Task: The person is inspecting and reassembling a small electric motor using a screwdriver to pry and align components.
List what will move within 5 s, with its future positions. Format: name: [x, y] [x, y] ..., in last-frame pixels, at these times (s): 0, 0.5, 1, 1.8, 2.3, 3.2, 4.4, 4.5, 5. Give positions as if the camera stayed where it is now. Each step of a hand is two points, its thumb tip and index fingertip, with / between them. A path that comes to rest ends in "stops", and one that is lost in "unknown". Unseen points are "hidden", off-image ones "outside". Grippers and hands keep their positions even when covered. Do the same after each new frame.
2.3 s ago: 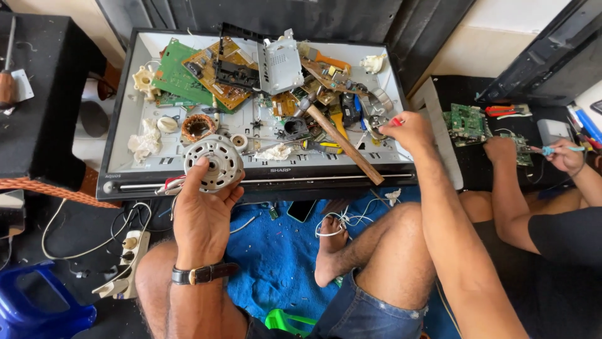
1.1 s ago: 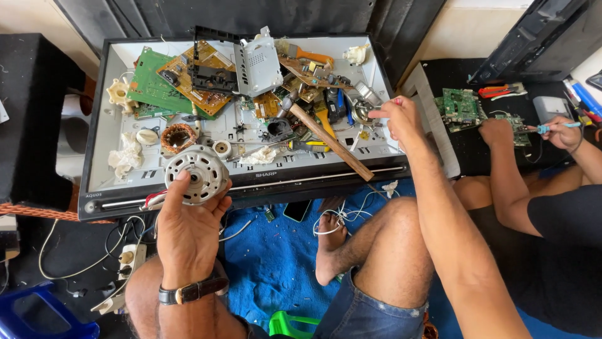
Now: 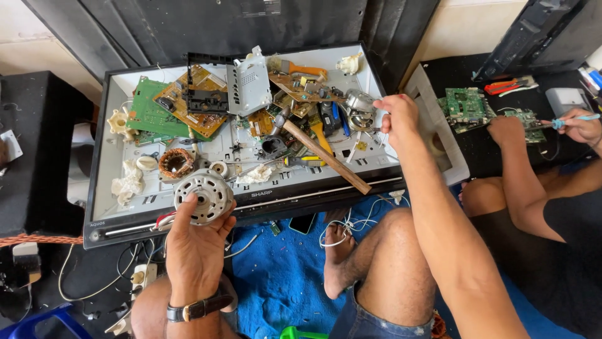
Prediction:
small silver electric motor with wires: [203, 197] [204, 195] [201, 201] [192, 206] stops
left hand: [191, 202]/[202, 190] [191, 201]/[205, 189] [187, 208]/[202, 194] [177, 212]/[192, 197] [179, 213]/[194, 199] [177, 211]/[194, 195] stops
right hand: [387, 102]/[386, 101] [379, 108]/[377, 106] [351, 116]/[372, 125] [363, 116]/[372, 118] [343, 110]/[367, 114] [365, 130]/[364, 118] [374, 107]/[370, 116] [376, 104]/[371, 114] [377, 102]/[373, 112]

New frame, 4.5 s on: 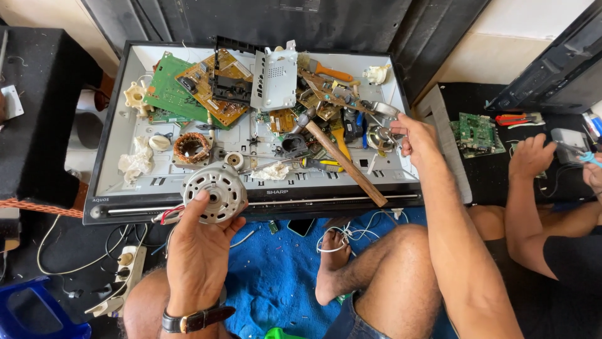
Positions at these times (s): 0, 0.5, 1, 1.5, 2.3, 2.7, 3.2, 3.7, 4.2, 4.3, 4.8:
red-handled screwdriver: [392, 119] [393, 118] [395, 124] [403, 121] [410, 124] [397, 131] [411, 128] [427, 122] [435, 120] [426, 124] [390, 133]
small round speaker: [381, 138] [381, 138] [381, 138] [381, 138] [381, 138] [377, 140] [383, 131] [396, 118] [407, 112] [397, 123] [381, 143]
right hand: [401, 116]/[394, 126] [403, 114]/[396, 123] [398, 121]/[401, 122] [394, 127]/[396, 124] [399, 129]/[398, 127] [380, 149]/[384, 134] [390, 143]/[392, 120] [401, 131]/[408, 110] [409, 123]/[415, 111] [401, 130]/[407, 118] [376, 147]/[390, 133]

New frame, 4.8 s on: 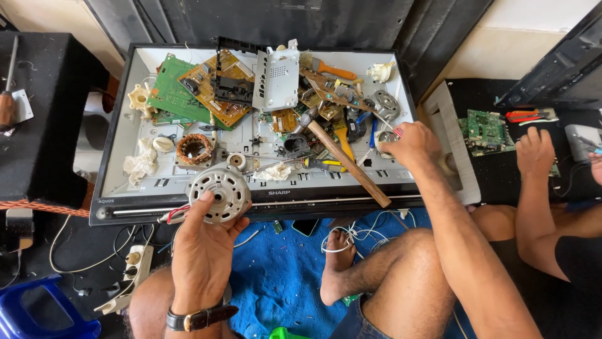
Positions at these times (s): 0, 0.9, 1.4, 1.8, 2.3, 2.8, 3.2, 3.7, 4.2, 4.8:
small silver electric motor with wires: [219, 194] [214, 195] [207, 196] [205, 199] [207, 195] [213, 198] [227, 193] [219, 196] [203, 204] [210, 203]
red-handled screwdriver: [396, 131] [371, 124] [370, 119] [369, 114] [368, 107] [357, 102] [318, 104] [363, 96] [390, 88] [420, 78]
silver motor end cover: [384, 105] [384, 105] [384, 105] [384, 105] [384, 105] [384, 105] [384, 105] [384, 105] [381, 101] [396, 78]
black block-shaped component: [357, 124] [357, 124] [354, 116] [351, 114] [346, 101] [340, 89] [316, 96] [303, 109] stops
long brown circuit board: [335, 91] [335, 91] [335, 91] [335, 91] [335, 81] [325, 69] [300, 67] stops
perforated metal shield plate: [277, 78] [277, 78] [277, 78] [277, 78] [277, 78] [273, 72] [248, 72] stops
left hand: [205, 198]/[219, 183] [200, 200]/[215, 186] [193, 203]/[210, 187] [192, 206]/[208, 192] [193, 203]/[209, 185] [201, 202]/[217, 187] [214, 197]/[230, 183] [204, 200]/[221, 185] [190, 207]/[208, 189] [193, 211]/[206, 188]
right hand: [382, 145]/[395, 131] [353, 130]/[372, 138] [348, 130]/[369, 138] [350, 128]/[364, 134] [344, 108]/[356, 115] [334, 101]/[343, 106] [304, 105]/[313, 110] [347, 93]/[350, 94] [370, 104]/[397, 94] [398, 72]/[406, 87]

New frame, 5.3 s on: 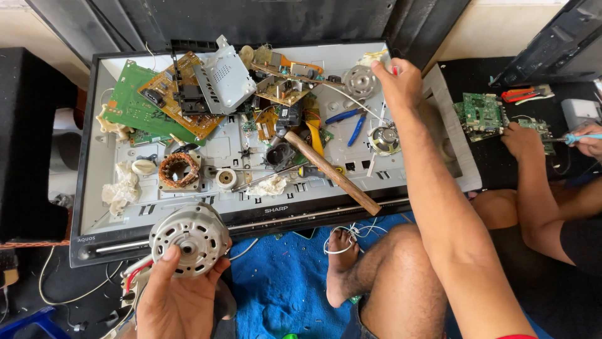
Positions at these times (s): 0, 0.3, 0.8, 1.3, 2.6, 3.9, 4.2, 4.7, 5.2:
small silver electric motor with wires: [190, 241] [184, 245] [172, 245] [167, 252] [185, 235] [321, 324] [328, 332] [391, 296] [375, 326]
red-handled screwdriver: [395, 71] [403, 112] [417, 109] [435, 124] [392, 92] hidden hidden hidden hidden
small round speaker: [385, 139] [385, 139] [388, 121] [408, 113] [387, 186] stops
left hand: [173, 252]/[190, 221] [165, 256]/[188, 223] [153, 258]/[177, 229] [148, 264]/[171, 232] [167, 244]/[184, 223] outside outside [201, 278]/[184, 253] [187, 216]/[150, 199]
right hand: [374, 66]/[387, 67] [379, 124]/[398, 121] [394, 118]/[395, 119] [421, 115]/[416, 114] [380, 100]/[383, 89] [336, 292]/[330, 289] [354, 302]/[328, 298] [407, 293]/[362, 298] [407, 331]/[366, 313]

